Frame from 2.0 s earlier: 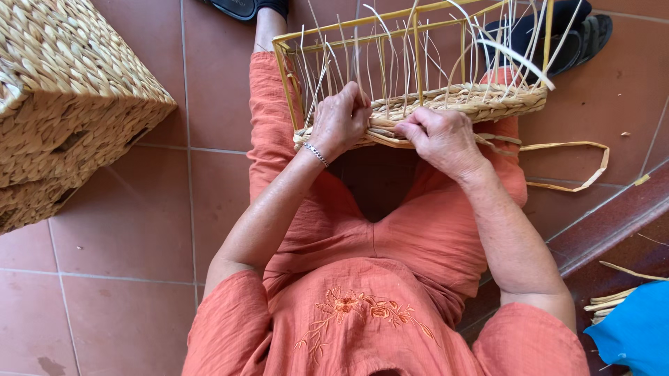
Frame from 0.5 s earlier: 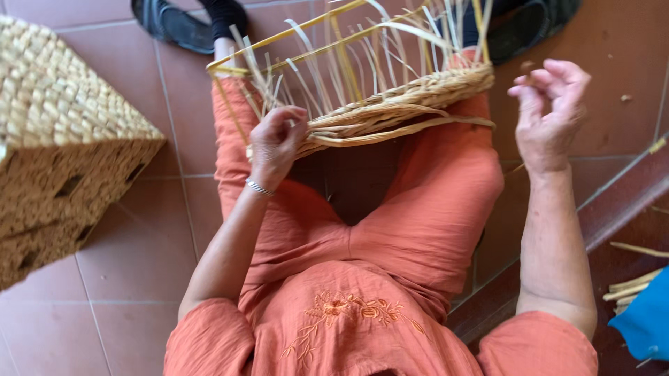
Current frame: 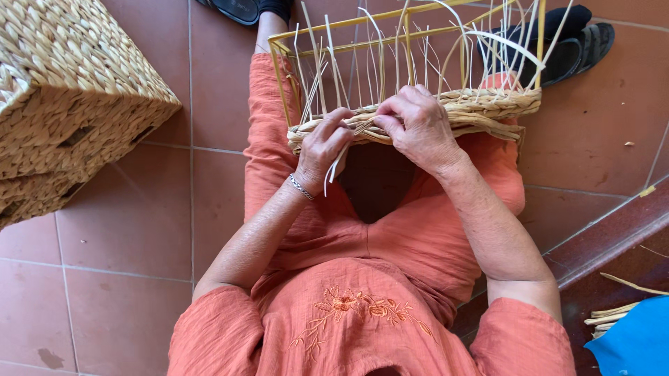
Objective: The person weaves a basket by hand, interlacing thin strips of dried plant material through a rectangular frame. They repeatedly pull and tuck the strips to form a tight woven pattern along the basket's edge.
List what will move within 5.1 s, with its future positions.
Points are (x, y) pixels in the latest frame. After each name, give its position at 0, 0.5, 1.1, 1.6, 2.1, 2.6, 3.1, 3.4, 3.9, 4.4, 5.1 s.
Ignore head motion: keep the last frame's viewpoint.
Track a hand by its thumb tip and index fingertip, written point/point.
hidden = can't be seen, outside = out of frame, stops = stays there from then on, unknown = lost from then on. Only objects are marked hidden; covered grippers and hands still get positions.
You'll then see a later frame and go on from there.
left hand: (351, 137)/(350, 135) (356, 131)/(352, 128) (362, 108)/(364, 93) (367, 132)/(382, 101) (375, 123)/(379, 115) (383, 112)/(380, 106) (377, 104)/(371, 103) (375, 96)/(369, 85) (375, 105)/(374, 98) (373, 106)/(376, 98) (391, 133)/(401, 108)
right hand: (376, 119)/(384, 115) (368, 121)/(385, 118) (402, 136)/(407, 128) (434, 120)/(445, 114) (417, 83)/(428, 85) (427, 108)/(437, 99) (398, 120)/(420, 115) (419, 121)/(439, 120) (442, 126)/(460, 128) (471, 133)/(494, 126) (449, 105)/(449, 104)

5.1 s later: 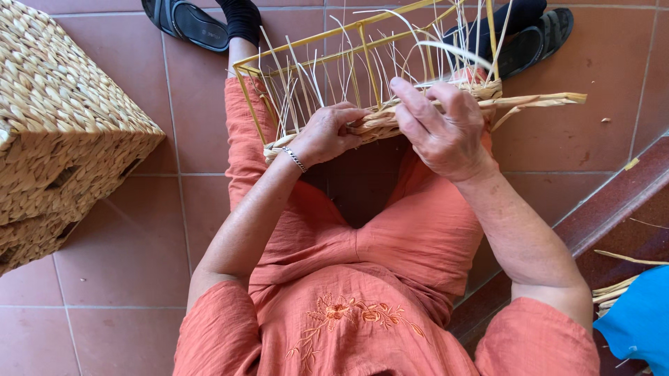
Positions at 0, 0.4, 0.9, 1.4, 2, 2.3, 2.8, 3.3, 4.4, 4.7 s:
left hand: (363, 140)/(369, 115) (376, 130)/(362, 121) (363, 122)/(357, 117) (361, 106)/(352, 100) (358, 103)/(348, 100) (361, 107)/(362, 100) (370, 106)/(364, 100) (377, 107)/(376, 107) (241, 82)/(240, 93) (247, 80)/(243, 88)
right hand: (408, 106)/(407, 106) (422, 108)/(428, 101) (395, 120)/(405, 101) (383, 124)/(397, 118) (410, 139)/(418, 129) (456, 137)/(466, 128) (413, 76)/(410, 82) (369, 75)/(364, 52) (442, 116)/(434, 134) (467, 118)/(455, 149)

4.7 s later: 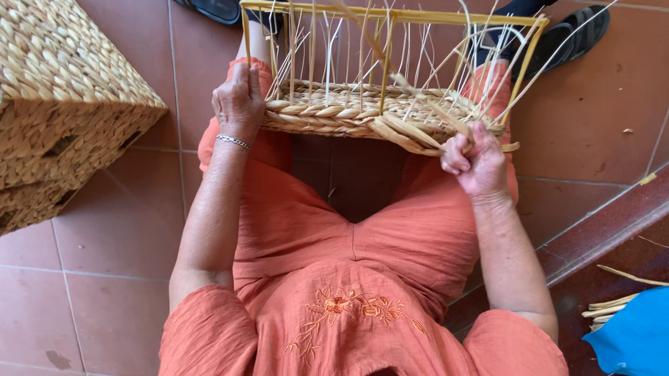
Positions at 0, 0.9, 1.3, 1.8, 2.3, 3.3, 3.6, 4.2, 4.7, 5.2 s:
unfinished woven basket on yellow frame: (385, 78) (322, 79) (352, 92) (379, 85) (381, 85) (380, 91) (380, 93) (380, 93) (366, 64) (354, 63)
black scissors: hidden (470, 246) (471, 225) (513, 219) (397, 154) (384, 150) (545, 191) (509, 217) (481, 236) (481, 236)
left hand: (255, 61)/(250, 68) (208, 73)/(206, 81) (228, 92)/(212, 66) (349, 123)/(349, 115) (335, 104)/(333, 100) unknown
right hand: (483, 121)/(466, 153) (519, 205)/(524, 202) (444, 235)/(460, 236) (505, 207)/(516, 206) (389, 179)/(400, 135) (381, 170)/(395, 129) (528, 183)/(554, 175) (495, 201)/(504, 200) (439, 284)/(439, 284) (568, 320)/(569, 330)

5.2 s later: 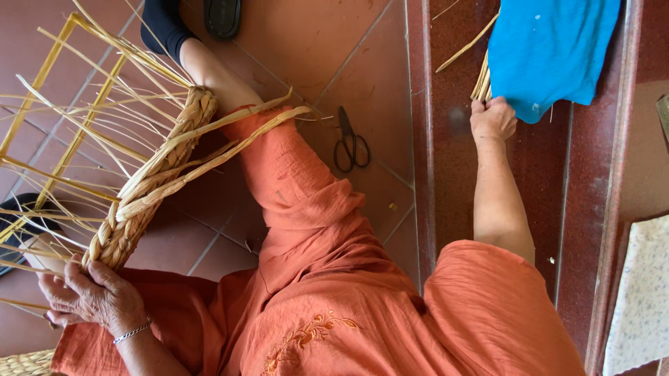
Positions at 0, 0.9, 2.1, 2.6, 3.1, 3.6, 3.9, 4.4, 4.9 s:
unfinished woven basket on yellow frame: (115, 157) (119, 150) (127, 144) (129, 143) (124, 142) (117, 142) (107, 147) (120, 141) (117, 146)
thick dried plant strip: (482, 84) (224, 131) (214, 54) (212, 78) (211, 78) (183, 103) (184, 72) (187, 104) hidden
left hand: (94, 269)/(79, 266) (112, 230)/(74, 232) (161, 185)/(148, 175) (157, 164)/(147, 153) (160, 150)/(158, 145) (142, 138)/(144, 140) (169, 167)/(146, 142) (146, 149)/(129, 137) (156, 160)/(146, 161)
right hand: (474, 98)/(483, 103) (244, 149)/(234, 140) (149, 151)/(151, 143) (166, 150)/(154, 136) (179, 120)/(171, 114) (173, 108)/(163, 97) (122, 127)/(119, 125) (186, 102)/(182, 84) (155, 133)/(158, 115)

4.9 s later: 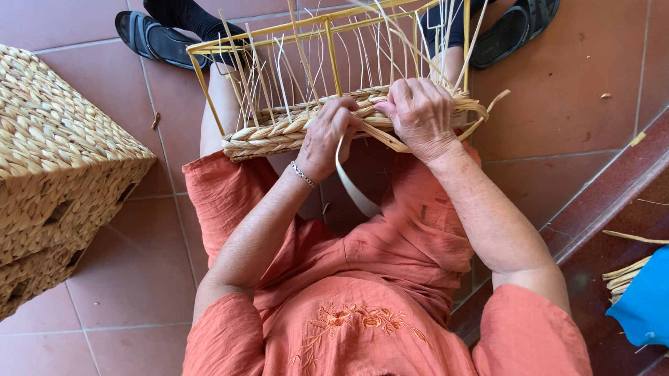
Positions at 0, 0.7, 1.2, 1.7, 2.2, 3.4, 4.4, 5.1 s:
left hand: (357, 123)/(355, 120) (365, 101)/(352, 85) (364, 106)/(353, 94) (361, 93)/(358, 89) (368, 123)/(382, 98) (379, 125)/(376, 120) (378, 92)/(371, 90) (384, 90)/(392, 83)
right hand: (376, 106)/(397, 100) (408, 129)/(427, 118) (409, 143)/(417, 129) (420, 103)/(443, 98) (437, 99)/(447, 103) (393, 102)/(424, 87) (442, 109)/(468, 106) (424, 136)/(423, 114)

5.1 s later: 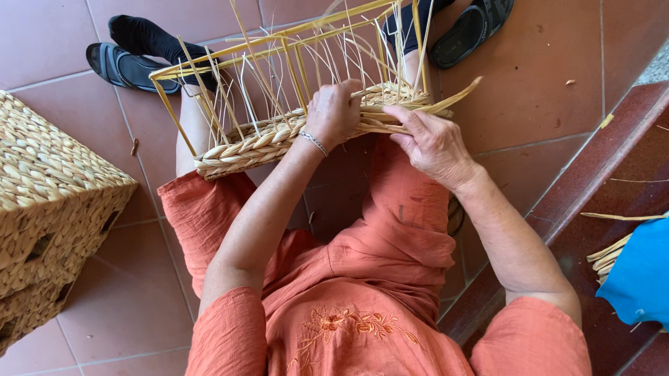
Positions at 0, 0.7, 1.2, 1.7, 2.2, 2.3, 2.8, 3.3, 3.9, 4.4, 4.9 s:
unfinished woven basket on yellow frame: (298, 94) (296, 93) (295, 95) (297, 92) (295, 96) (295, 96) (295, 100) (284, 108) (282, 100) (280, 101) (288, 102)
thin dried plant strip: (623, 217) (623, 217) (623, 217) (623, 217) (623, 217) (623, 217) (623, 217) (623, 217) (642, 242) (562, 186) (468, 112)
left hand: (353, 95)/(360, 87) (359, 125)/(363, 93) (376, 111)/(364, 107) (360, 125)/(358, 121) (357, 98)/(356, 96) (357, 98)/(357, 96) (355, 96)/(347, 86) (327, 105)/(324, 97) (313, 104)/(310, 95) (338, 110)/(334, 104) (353, 135)/(354, 131)
right hand: (394, 135)/(389, 113) (395, 100)/(392, 92) (404, 101)/(408, 97) (372, 100)/(396, 94) (393, 116)/(415, 116) (397, 114)/(419, 117) (444, 87)/(476, 94) (565, 226)/(567, 224) (568, 214)/(570, 216) (443, 143)/(451, 142) (365, 115)/(377, 115)

